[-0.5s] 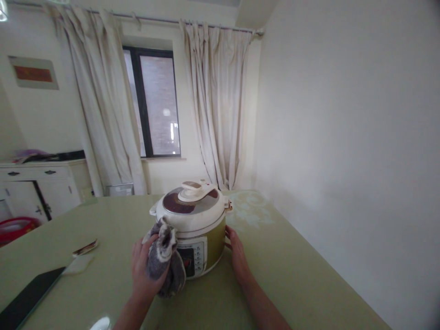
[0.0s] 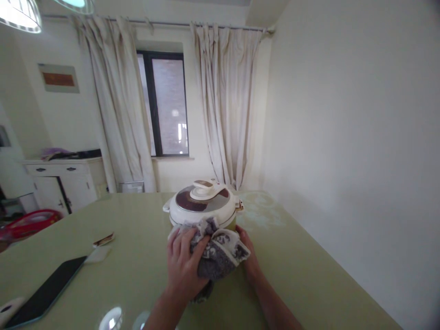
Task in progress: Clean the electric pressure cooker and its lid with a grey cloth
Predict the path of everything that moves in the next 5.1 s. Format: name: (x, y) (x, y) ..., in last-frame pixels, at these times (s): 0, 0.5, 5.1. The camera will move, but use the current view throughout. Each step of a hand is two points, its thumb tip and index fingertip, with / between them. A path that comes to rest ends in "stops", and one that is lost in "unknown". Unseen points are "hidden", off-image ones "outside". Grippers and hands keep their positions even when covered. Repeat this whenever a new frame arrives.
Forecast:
grey patterned cloth: (213, 255) (206, 230) (202, 257)
left hand: (211, 257)/(209, 238) (201, 227)/(203, 210) (200, 258)/(195, 244)

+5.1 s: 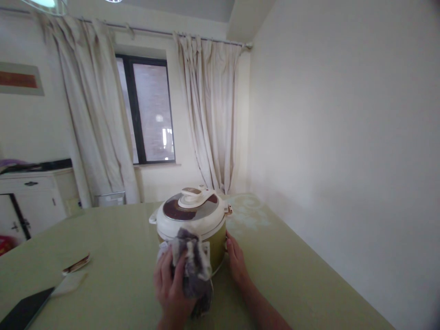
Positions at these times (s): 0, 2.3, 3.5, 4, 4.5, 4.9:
grey patterned cloth: (192, 268) (161, 259) (208, 254) (211, 266) (205, 229) (217, 220)
left hand: (191, 269)/(185, 254) (165, 252)/(160, 247) (216, 262)/(223, 242) (209, 270)/(218, 254) (217, 215)/(215, 206) (232, 216)/(231, 206)
right hand: (227, 239)/(222, 232) (236, 240)/(225, 236) unknown

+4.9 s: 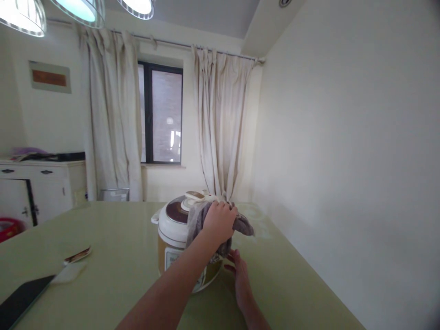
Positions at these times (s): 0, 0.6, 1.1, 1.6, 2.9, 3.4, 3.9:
grey patterned cloth: (217, 227) (196, 266) (154, 273) (167, 315) (203, 312) (231, 297) (251, 250)
left hand: (233, 224)/(233, 214) (185, 265)/(192, 247) (155, 258)/(157, 260) (161, 311)/(167, 281) (189, 305)/(184, 291) (208, 296)/(207, 276) (173, 268)/(161, 252)

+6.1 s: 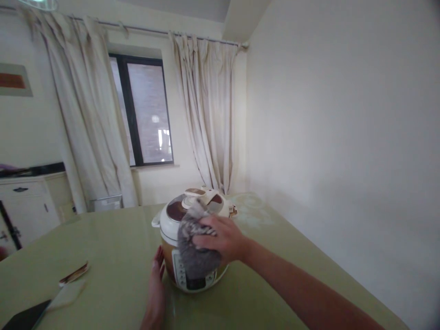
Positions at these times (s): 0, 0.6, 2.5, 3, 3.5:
grey patterned cloth: (197, 244) (226, 243) (225, 249) (151, 259) (222, 247)
right hand: (200, 262)/(191, 243) (225, 250)/(232, 229) (225, 261)/(226, 241) (146, 271)/(150, 263) (218, 263)/(222, 242)

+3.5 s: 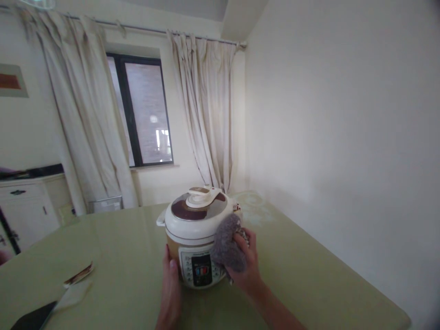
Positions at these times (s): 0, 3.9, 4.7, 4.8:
grey patterned cloth: (228, 244) (196, 291) (214, 286) (214, 286)
gold and white pressure cooker body: (199, 260) hidden (196, 245) (197, 246)
right hand: (224, 260)/(228, 239) (200, 316)/(191, 297) (185, 189)/(191, 187) (187, 192)/(191, 188)

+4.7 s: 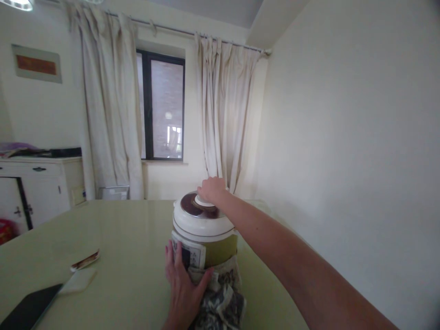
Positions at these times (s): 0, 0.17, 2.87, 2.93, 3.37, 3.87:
grey patterned cloth: (220, 298) (220, 298) (211, 306) (208, 310) (197, 310) (193, 306)
white and brown cooker lid: (204, 212) (205, 212) hidden hidden (271, 279) (277, 298)
gold and white pressure cooker body: (205, 250) (205, 252) (201, 232) stops
left hand: (206, 265)/(181, 243) (204, 262)/(175, 242) (218, 326)/(214, 281) outside/(215, 288) outside/(200, 299) outside/(187, 293)

